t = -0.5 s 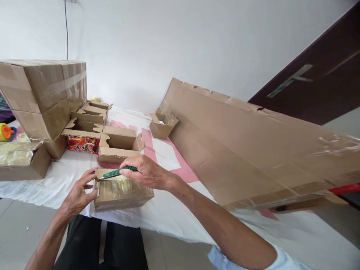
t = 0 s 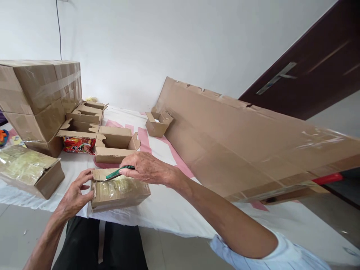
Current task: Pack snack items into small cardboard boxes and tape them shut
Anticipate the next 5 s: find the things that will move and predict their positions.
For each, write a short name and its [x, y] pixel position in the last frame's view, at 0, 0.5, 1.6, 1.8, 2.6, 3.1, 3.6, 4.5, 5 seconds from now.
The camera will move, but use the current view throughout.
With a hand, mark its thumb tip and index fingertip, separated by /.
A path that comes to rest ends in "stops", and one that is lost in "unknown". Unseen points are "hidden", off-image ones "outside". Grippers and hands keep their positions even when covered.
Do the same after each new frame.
green utility knife: [116, 173] [120, 172] [125, 173] [137, 169] [175, 168] [128, 174] [131, 174] [124, 174] [134, 175]
left hand: [95, 192]/[101, 178] [96, 191]/[101, 177] [94, 191]/[101, 177] [93, 190]/[99, 176] [95, 189]/[100, 173] [97, 191]/[102, 174] [96, 191]/[101, 174] [97, 195]/[107, 177] [97, 195]/[108, 176]
right hand: [119, 170]/[122, 177] [124, 168]/[127, 175] [130, 170]/[131, 176] [140, 168]/[143, 174] [183, 170]/[178, 174] [135, 174]/[130, 178] [138, 173]/[137, 179] [129, 171]/[126, 176] [139, 174]/[137, 179]

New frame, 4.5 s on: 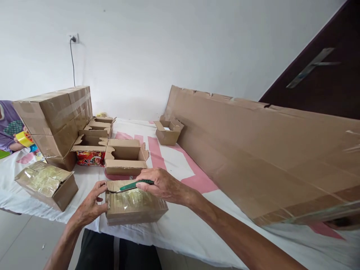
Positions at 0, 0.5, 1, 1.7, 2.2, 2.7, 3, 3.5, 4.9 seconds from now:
green utility knife: [132, 185] [143, 186] [147, 186] [168, 180] [147, 182] [174, 178] [158, 183] [191, 192] [190, 211]
left hand: [108, 206]/[117, 188] [108, 207]/[118, 187] [109, 206]/[120, 188] [111, 205]/[120, 187] [111, 205]/[122, 188] [110, 205]/[120, 188] [115, 204]/[121, 185] [112, 200]/[119, 181] [102, 189]/[105, 172]
right hand: [137, 183]/[135, 188] [148, 185]/[147, 191] [150, 185]/[146, 189] [170, 178]/[168, 186] [153, 181]/[150, 186] [176, 178]/[173, 181] [160, 183]/[159, 188] [197, 196]/[190, 190] [154, 229]/[151, 219]

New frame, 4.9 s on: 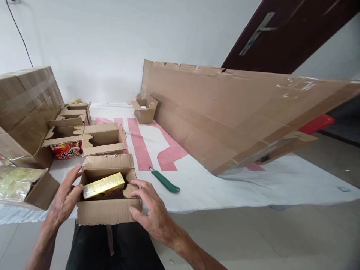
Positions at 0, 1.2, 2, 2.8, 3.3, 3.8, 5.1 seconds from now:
yellow snack box: [104, 186] [104, 186] [104, 186] [96, 153] [94, 145] [94, 149] [93, 141]
left hand: [80, 184]/[82, 166] [90, 189]/[94, 181] [90, 189]/[93, 183] [81, 156]/[81, 155] [88, 155]/[87, 151] [90, 157]/[90, 157] [89, 149]/[88, 149]
right hand: [134, 206]/[130, 199] [128, 196]/[127, 177] [129, 189]/[123, 179] [114, 145]/[118, 131] [103, 142]/[102, 129] [101, 149]/[99, 135] [100, 139]/[97, 128]

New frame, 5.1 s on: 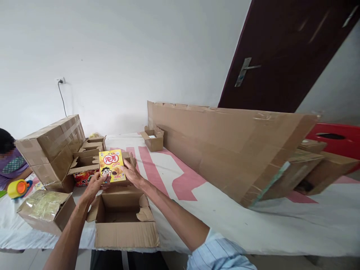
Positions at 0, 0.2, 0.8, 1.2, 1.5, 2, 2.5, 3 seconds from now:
small taped cardboard box: [123, 214] [123, 214] [127, 218] [131, 216] stops
yellow snack box: [112, 167] [110, 158] [162, 160] [163, 167] [162, 169] [164, 173] [169, 172] [168, 174]
red snack packet: [84, 178] [84, 178] [84, 178] [84, 178] [84, 178] [84, 178] [90, 176] [91, 175]
left hand: [109, 173]/[107, 174] [106, 168]/[106, 166] [114, 205]/[117, 194] [106, 187]/[104, 184] [113, 182]/[112, 179] [115, 183]/[115, 178] [95, 176]/[89, 176] [99, 175]/[83, 175]
right hand: [118, 165]/[115, 156] [118, 161]/[117, 147] [161, 168]/[162, 163] [163, 173]/[164, 171] [164, 174]/[164, 171] [164, 178]/[165, 175] [168, 178]/[169, 175] [167, 179]/[168, 176]

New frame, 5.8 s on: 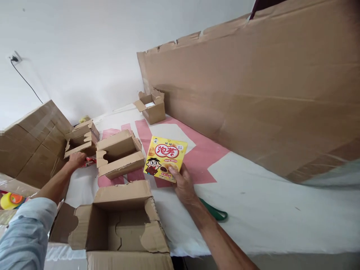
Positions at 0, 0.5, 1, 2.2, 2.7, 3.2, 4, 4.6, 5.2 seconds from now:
yellow snack box: [165, 159] [164, 158] [164, 159] [162, 160] [160, 160] [157, 161] [145, 176] [105, 163] [86, 157]
small open cardboard box: [119, 154] [119, 154] [119, 154] [81, 156] [82, 147] [82, 143] [77, 145] stops
red snack packet: [88, 160] [87, 153] [87, 160] hidden hidden hidden hidden hidden hidden
small open cardboard box: [80, 143] [79, 137] [80, 128] stops
left hand: [87, 162]/[85, 158] [86, 151]/[82, 150] unknown
right hand: [168, 166]/[168, 161] [167, 165]/[167, 161] [167, 165]/[166, 161] [165, 166]/[164, 162] [165, 167]/[164, 164] [162, 168]/[162, 163] [147, 181]/[147, 165] [145, 186]/[144, 170] [147, 186]/[144, 170]

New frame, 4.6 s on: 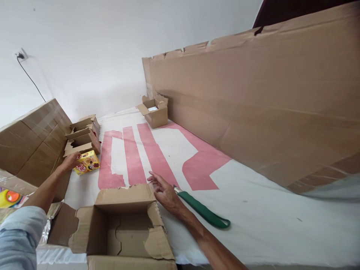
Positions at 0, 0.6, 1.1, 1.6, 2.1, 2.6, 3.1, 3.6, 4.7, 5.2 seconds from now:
green utility knife: [202, 209] [202, 209] [202, 209] [202, 209] [202, 209] [202, 209] [202, 209] [202, 209] [202, 209] [189, 210]
small taped cardboard box: [123, 229] [123, 229] [123, 229] [126, 217] [81, 167] [82, 157] [84, 150] [83, 156] stops
yellow snack box: [107, 164] [87, 157] [86, 159] [84, 160] hidden hidden hidden hidden hidden hidden
small taped cardboard box: [49, 221] [49, 221] [49, 221] [49, 221] [49, 221] [49, 221] [49, 221] [49, 221] [88, 238] [88, 237]
right hand: [147, 189]/[147, 173] [150, 189]/[147, 173] [148, 188]/[146, 171] [148, 188]/[146, 172] [149, 186]/[147, 172] [149, 187]/[147, 172] [150, 185]/[148, 171] [149, 189]/[150, 175] [154, 196]/[152, 186] [188, 213]/[188, 204]

